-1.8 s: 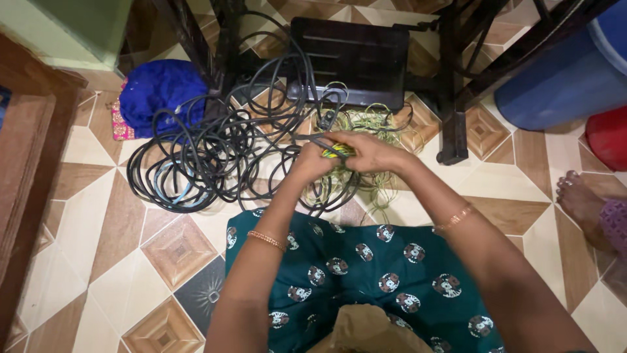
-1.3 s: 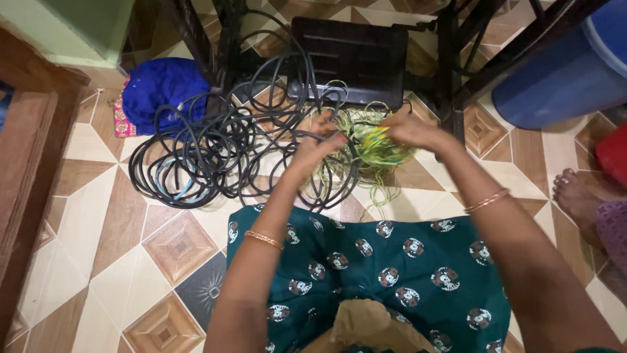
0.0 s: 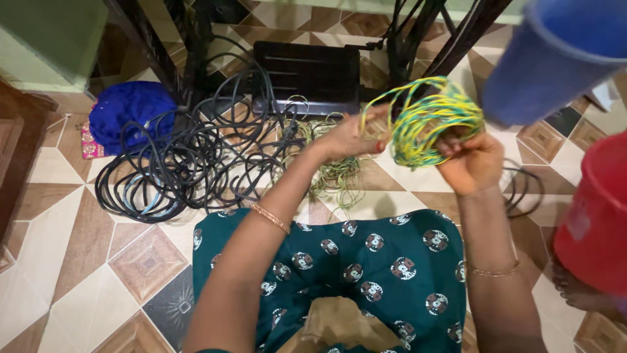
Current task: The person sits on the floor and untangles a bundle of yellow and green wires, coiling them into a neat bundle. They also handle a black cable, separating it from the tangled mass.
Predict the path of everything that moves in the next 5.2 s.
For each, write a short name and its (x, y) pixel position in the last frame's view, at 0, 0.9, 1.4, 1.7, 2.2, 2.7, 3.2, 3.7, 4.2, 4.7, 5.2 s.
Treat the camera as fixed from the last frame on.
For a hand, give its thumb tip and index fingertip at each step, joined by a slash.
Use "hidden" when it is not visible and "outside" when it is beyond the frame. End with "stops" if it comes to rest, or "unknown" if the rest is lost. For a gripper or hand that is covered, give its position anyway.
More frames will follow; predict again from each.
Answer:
yellow and green wire coil: (436, 126) (383, 168) (387, 149) (373, 156) (376, 151) (392, 109) (398, 141) (480, 107) (478, 81) (385, 125) (355, 160)
thin black cable with plug: hidden hidden hidden hidden hidden hidden hidden (360, 121) (371, 116) (360, 116) (375, 148)
left hand: (389, 148)/(389, 103) (375, 165)/(382, 145) (387, 157)/(384, 141) (373, 167)/(377, 140) (374, 171)/(369, 155) (382, 109)/(384, 96) (386, 135)/(394, 113) (325, 131)/(332, 118) (344, 123)/(348, 125) (363, 82)/(365, 76) (359, 155)/(351, 104)
right hand: (470, 140)/(463, 127) (385, 168)/(386, 132) (399, 155)/(404, 135) (378, 168)/(380, 119) (399, 145)/(399, 129) (392, 134)/(397, 110) (404, 131)/(396, 107) (512, 104)/(506, 95) (505, 82)/(505, 75) (400, 109)/(390, 103) (371, 137)/(360, 129)

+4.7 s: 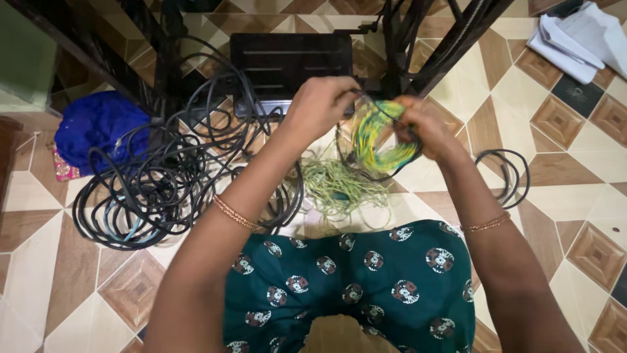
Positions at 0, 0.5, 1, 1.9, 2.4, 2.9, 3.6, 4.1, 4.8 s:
yellow and green wire coil: (385, 137) (352, 177) (271, 113) (342, 176) (358, 167) (341, 175) (349, 196) (371, 154) (384, 159)
thin black cable with plug: (355, 132) (374, 164) (395, 151) (425, 283) stops
left hand: (355, 96)/(357, 88) (357, 175)/(345, 114) (253, 111)/(248, 95) (335, 167)/(330, 129) (342, 188)/(342, 142) (327, 169)/(330, 139) (338, 195)/(344, 164) (361, 162)/(362, 147) (379, 173)/(359, 157)
right hand: (401, 119)/(390, 112) (370, 149)/(357, 140) (474, 72)/(464, 72) (327, 184)/(316, 132) (369, 164)/(370, 160) (365, 186)/(357, 149) (356, 204)/(348, 171) (406, 161)/(394, 155) (392, 153)/(391, 151)

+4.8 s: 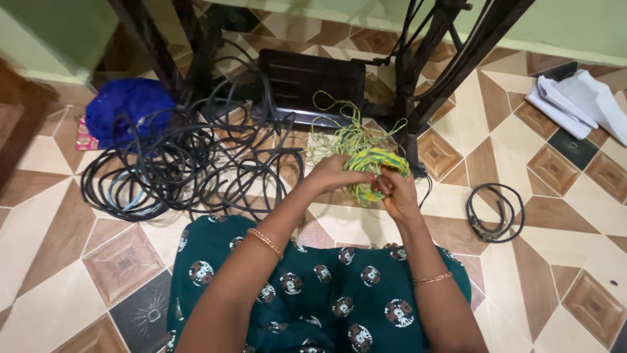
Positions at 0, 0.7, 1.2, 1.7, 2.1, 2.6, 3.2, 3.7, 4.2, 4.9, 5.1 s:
yellow and green wire coil: (377, 174) (355, 172) (356, 177) (368, 174) (352, 177) (353, 193) (357, 180) (386, 140) (345, 118) (156, 97) (196, 116)
left hand: (370, 183)/(355, 168) (354, 167)/(359, 154) (356, 182)/(350, 153) (357, 176)/(362, 161) (344, 173)/(349, 167) (345, 199)/(351, 182) (345, 184)/(349, 166) (377, 149)/(383, 122) (340, 105)/(341, 86) (144, 78)/(132, 82) (188, 105)/(184, 97)
right hand: (385, 170)/(385, 169) (363, 189)/(369, 154) (367, 184)/(357, 153) (394, 185)/(388, 157) (370, 188)/(366, 174) (354, 204)/(351, 150) (383, 185)/(373, 177) (381, 162)/(393, 100) (347, 181)/(357, 155) (505, 119)/(513, 121) (480, 120)/(503, 105)

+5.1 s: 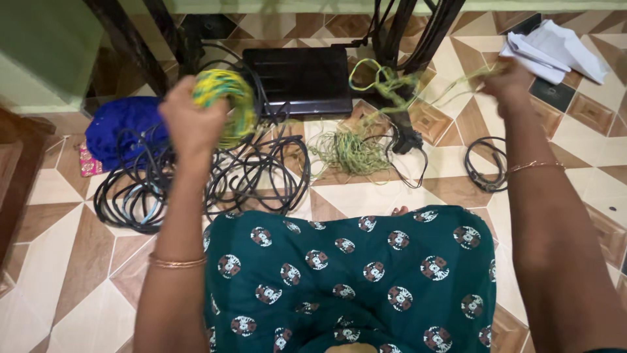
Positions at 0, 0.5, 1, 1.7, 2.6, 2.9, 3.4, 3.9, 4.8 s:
yellow and green wire coil: (224, 108) (348, 139) (358, 148) (366, 146) (375, 161) (374, 162) (369, 144) (361, 144) (318, 58)
left hand: (216, 99)/(211, 92) (346, 146)/(341, 131) (374, 162)/(363, 129) (359, 140)/(356, 121) (375, 176)/(379, 153) (375, 169)/(376, 154) (362, 162)/(369, 143) (359, 148)/(350, 114) (293, 61)/(294, 48)
right hand: (477, 75)/(496, 57) (323, 151)/(318, 100) (366, 127)/(366, 127) (395, 109)/(370, 118) (416, 109)/(396, 130) (417, 112)/(398, 131) (352, 149)/(348, 107) (362, 158)/(352, 118) (372, 92)/(365, 79)

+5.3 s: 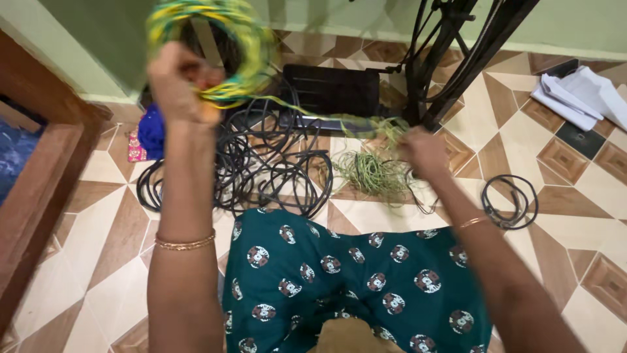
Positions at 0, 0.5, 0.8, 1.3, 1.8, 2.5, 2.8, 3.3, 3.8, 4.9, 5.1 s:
yellow and green wire coil: (211, 51) (112, 63) (129, 70) (335, 128) (369, 146) (402, 134) (377, 145) (366, 170) (379, 150) (380, 165) (383, 171)
left hand: (181, 50)/(180, 64) (95, 73)/(98, 85) (101, 81)/(109, 92) (337, 136)/(330, 122) (349, 172)/(344, 125) (383, 182)/(368, 128) (375, 155)/(366, 126) (355, 167)/(376, 112) (370, 172)/(369, 139) (381, 149)/(385, 150) (391, 146)/(386, 159)
right hand: (403, 150)/(403, 143) (541, 132)/(547, 133) (473, 171)/(479, 155) (314, 130)/(326, 80) (393, 114)/(383, 113) (460, 114)/(429, 113) (428, 136)/(399, 142) (362, 154)/(356, 150) (396, 133)/(391, 143) (425, 137)/(392, 164) (429, 139)/(402, 164)

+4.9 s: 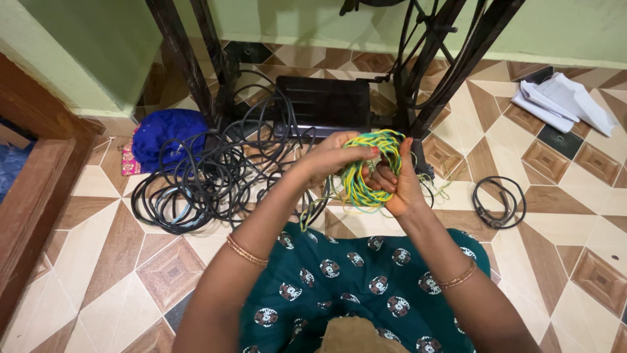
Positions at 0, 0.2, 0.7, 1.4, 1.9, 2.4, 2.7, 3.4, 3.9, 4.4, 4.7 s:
yellow and green wire coil: (373, 169) (377, 174) (388, 171) (370, 176) (363, 174) (388, 139) (409, 138) (471, 137) (462, 140) (402, 155) (370, 161)
left hand: (374, 153)/(377, 153) (383, 150)/(379, 163) (366, 157)/(371, 160) (361, 167)/(360, 153) (352, 176)/(348, 151) (342, 157)/(338, 135) (304, 124)/(308, 103) (301, 149)/(301, 140) (322, 188)/(325, 181) (397, 177)/(380, 139) (363, 158)/(363, 148)
right hand: (415, 140)/(385, 167) (418, 142)/(394, 167) (432, 143)/(404, 162) (429, 137)/(376, 143) (366, 168)/(366, 153) (406, 127)/(402, 117) (437, 121)/(432, 112) (506, 123)/(500, 128) (505, 129)/(489, 132) (437, 141)/(426, 149) (399, 162)/(389, 151)

